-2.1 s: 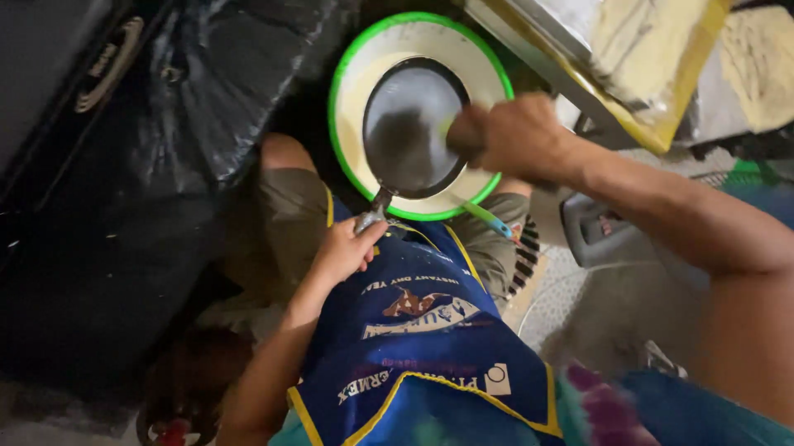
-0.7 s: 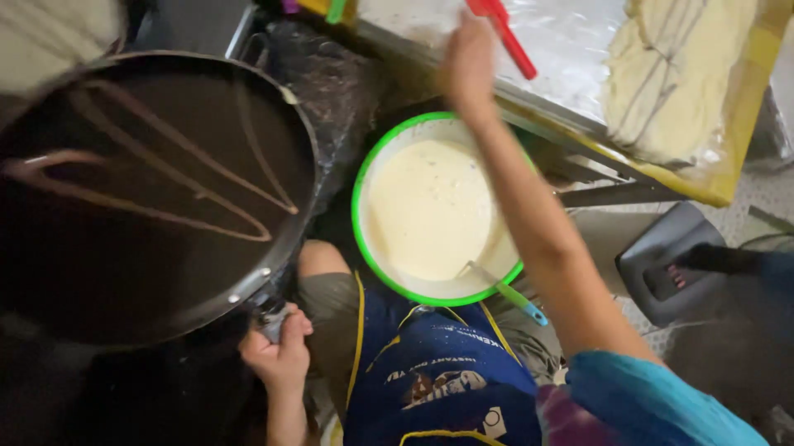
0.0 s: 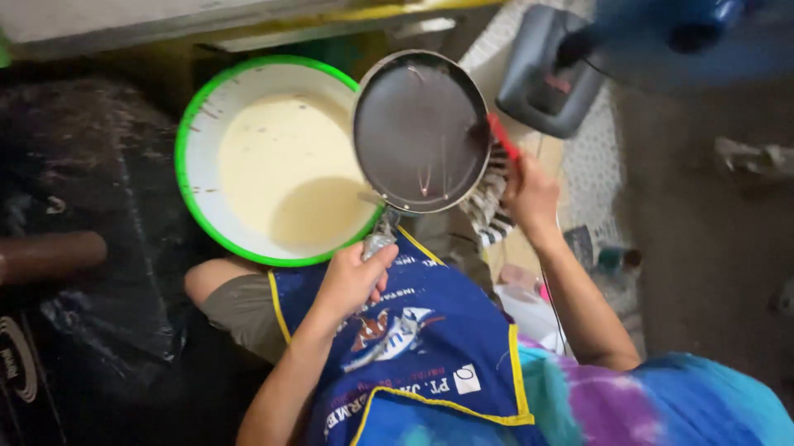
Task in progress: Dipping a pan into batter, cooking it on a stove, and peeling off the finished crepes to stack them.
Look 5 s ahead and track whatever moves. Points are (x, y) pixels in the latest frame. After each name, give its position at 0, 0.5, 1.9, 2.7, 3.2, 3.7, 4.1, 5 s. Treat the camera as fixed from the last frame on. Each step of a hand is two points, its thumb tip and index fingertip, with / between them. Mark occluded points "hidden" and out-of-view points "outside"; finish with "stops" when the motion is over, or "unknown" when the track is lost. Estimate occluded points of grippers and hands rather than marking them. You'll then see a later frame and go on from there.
dark frying pan with foil-wrapped handle: (421, 131) (383, 134) (230, 187) (192, 183) (220, 133) (292, 158) (300, 147) (251, 184)
ladle with green handle: (370, 198) hidden (360, 163) (233, 149) (277, 180) (311, 130) (303, 132) (363, 171)
left hand: (389, 245)/(383, 267) (353, 277)/(358, 299) (241, 280)/(230, 298) (237, 264)/(265, 275) (268, 222)/(293, 233) (305, 252)/(309, 267) (321, 258)/(328, 272) (250, 301)/(228, 319)
right hand: (507, 160)/(509, 153) (473, 131)/(472, 112) (419, 159)/(424, 141) (355, 153)/(313, 132) (382, 188)/(348, 169) (397, 167)/(381, 137) (400, 173)/(379, 142) (421, 184)/(412, 166)

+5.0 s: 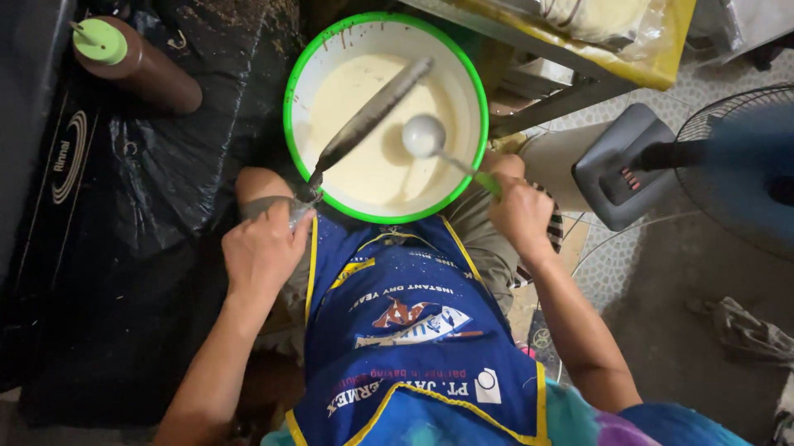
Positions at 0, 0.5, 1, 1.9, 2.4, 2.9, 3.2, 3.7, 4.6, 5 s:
dark frying pan with foil-wrapped handle: (375, 114) (373, 120) (391, 133) outside hidden hidden hidden hidden hidden hidden
dark frying pan with foil-wrapped handle: hidden outside outside outside outside outside outside (10, 118) (398, 137) (392, 123)
chocolate squeeze bottle with green cap: (139, 67) (139, 67) (139, 67) (139, 67) (139, 67) (139, 67) (139, 67) (264, 87) (468, 121) (506, 184)
ladle with green handle: (453, 159) (442, 191) (451, 194) (468, 199) stops
left hand: (313, 216)/(283, 222) (319, 208)/(297, 213) (378, 222)/(386, 239) outside/(23, 49) unknown
right hand: (498, 197)/(497, 177) (471, 216)/(461, 203) (5, 106)/(31, 118) (426, 23)/(387, 16) (618, 18)/outside (636, 1)/outside outside (244, 124)/(256, 161) (440, 157)/(457, 107) (455, 190)/(478, 142)

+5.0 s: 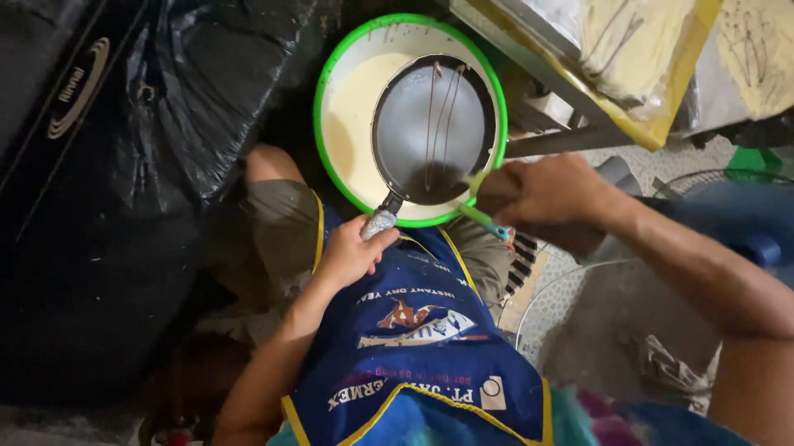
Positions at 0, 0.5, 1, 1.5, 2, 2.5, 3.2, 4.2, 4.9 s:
dark frying pan with foil-wrapped handle: (434, 129) outside outside (565, 182) (587, 232) (574, 254) (319, 94) (397, 108) (391, 91)
chocolate squeeze bottle with green cap: (533, 208) outside outside stops
red spatula: outside outside outside (599, 220) (648, 261) (614, 246) outside hidden hidden
ladle with green handle: (481, 219) (481, 219) (481, 219) (481, 219) (481, 219) (481, 219) (481, 219) (502, 168) (483, 96)
left hand: (394, 235)/(383, 238) (205, 236)/(199, 233) (328, 175)/(320, 171) (481, 246)/(466, 254) (516, 283)/(494, 284) (505, 289)/(482, 287) (324, 230)/(319, 244) (350, 186)/(324, 190) (352, 173)/(361, 195)
right hand: (493, 205)/(515, 165) (234, 27)/outside outside (577, 251)/(584, 238) (607, 288)/(607, 284) (575, 266)/(581, 259) outside (562, 214)/(555, 188) (541, 166)/(539, 136)

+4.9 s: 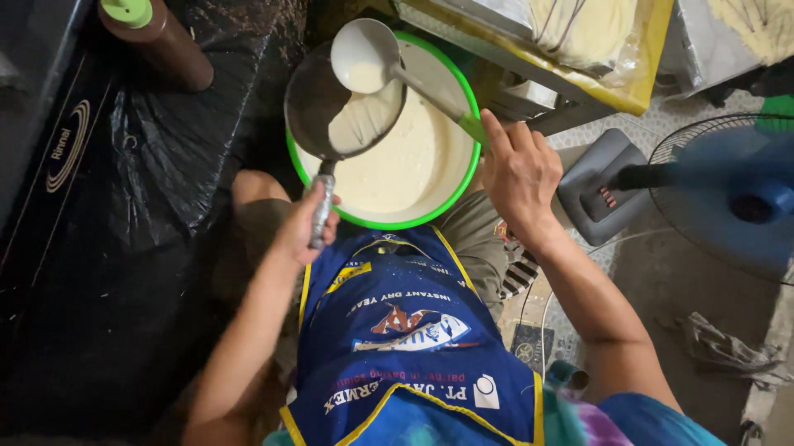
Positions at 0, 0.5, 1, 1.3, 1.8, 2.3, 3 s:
dark frying pan with foil-wrapped handle: (345, 99) (393, 89) (413, 120) (426, 117) (394, 127) (386, 135) (330, 157)
ladle with green handle: (419, 87) (422, 130) (466, 101) (455, 107) (449, 180) (434, 204) hidden
left hand: (324, 182)/(338, 203) (367, 169)/(377, 186) (373, 208)/(365, 219) (384, 212)/(381, 221) (333, 209)/(310, 212) (335, 212)/(323, 209) (311, 277)/(301, 247)
right hand: (496, 145)/(485, 115) (491, 182)/(482, 156) (507, 173)/(514, 142) (504, 174)/(513, 145) (496, 207)/(495, 196) (463, 218)/(453, 205) outside

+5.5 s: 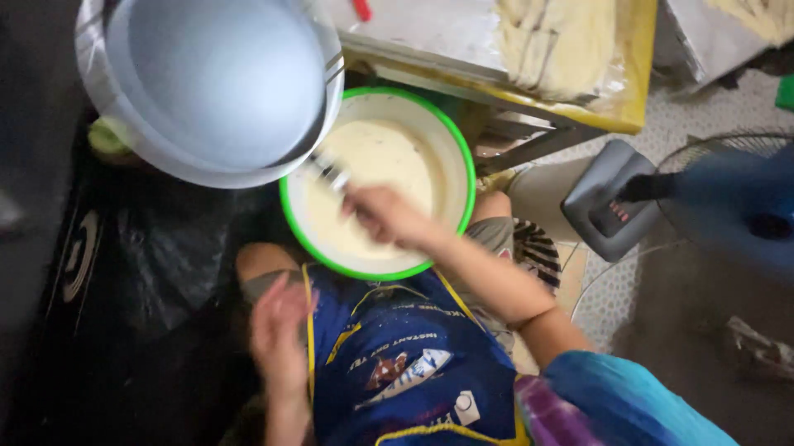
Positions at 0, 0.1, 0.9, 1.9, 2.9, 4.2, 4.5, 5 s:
silver-rimmed frying pan with black handle: (211, 77) (94, 177) (227, 251) (318, 199) (225, 114) (553, 260) (563, 262) (351, 174)
chocolate squeeze bottle with green cap: (114, 139) hidden hidden (427, 182) (159, 170) stops
red spatula: (361, 9) (361, 9) hidden hidden hidden (606, 301) (632, 311) (479, 79)
left hand: (298, 315)/(300, 306) (296, 310)/(273, 275) (271, 356)/(282, 373) (327, 312)/(333, 330) (286, 260)/(297, 277) (483, 318)/(473, 340) (487, 319)/(475, 343) (358, 306)/(371, 313)
right hand: (361, 183)/(350, 209) (285, 262)/(288, 301) unknown

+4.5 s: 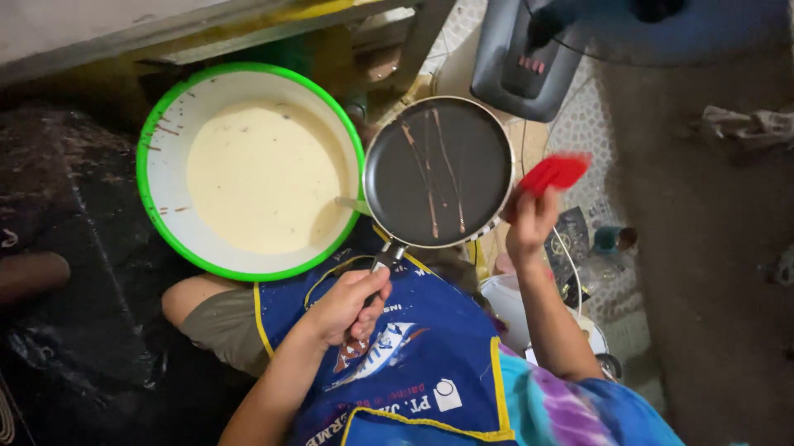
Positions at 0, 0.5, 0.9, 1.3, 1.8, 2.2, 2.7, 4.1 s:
silver-rimmed frying pan with black handle: (438, 171) (163, 199) (125, 240) (181, 219) (199, 201) (168, 197) (169, 190) (248, 174)
red spatula: (548, 177) (248, 17) hidden hidden hidden hidden hidden hidden
ladle with green handle: (351, 203) (351, 203) (351, 203) (322, 183) (286, 197) (198, 199) (175, 195) (245, 148)
left hand: (385, 267)/(386, 294) (240, 323)/(267, 318) (211, 332)/(233, 343) (228, 308)/(243, 326) (226, 281)/(234, 293) (210, 266)/(228, 281) (245, 268)/(266, 275) (270, 275)/(283, 288)
right hand: (517, 187)/(517, 181) (317, 67)/(286, 23) (291, 157)/(268, 135) (366, 169)/(367, 169) (374, 177)/(353, 160) (314, 178)/(279, 166) (308, 175)/(269, 166) (376, 176)/(339, 153)

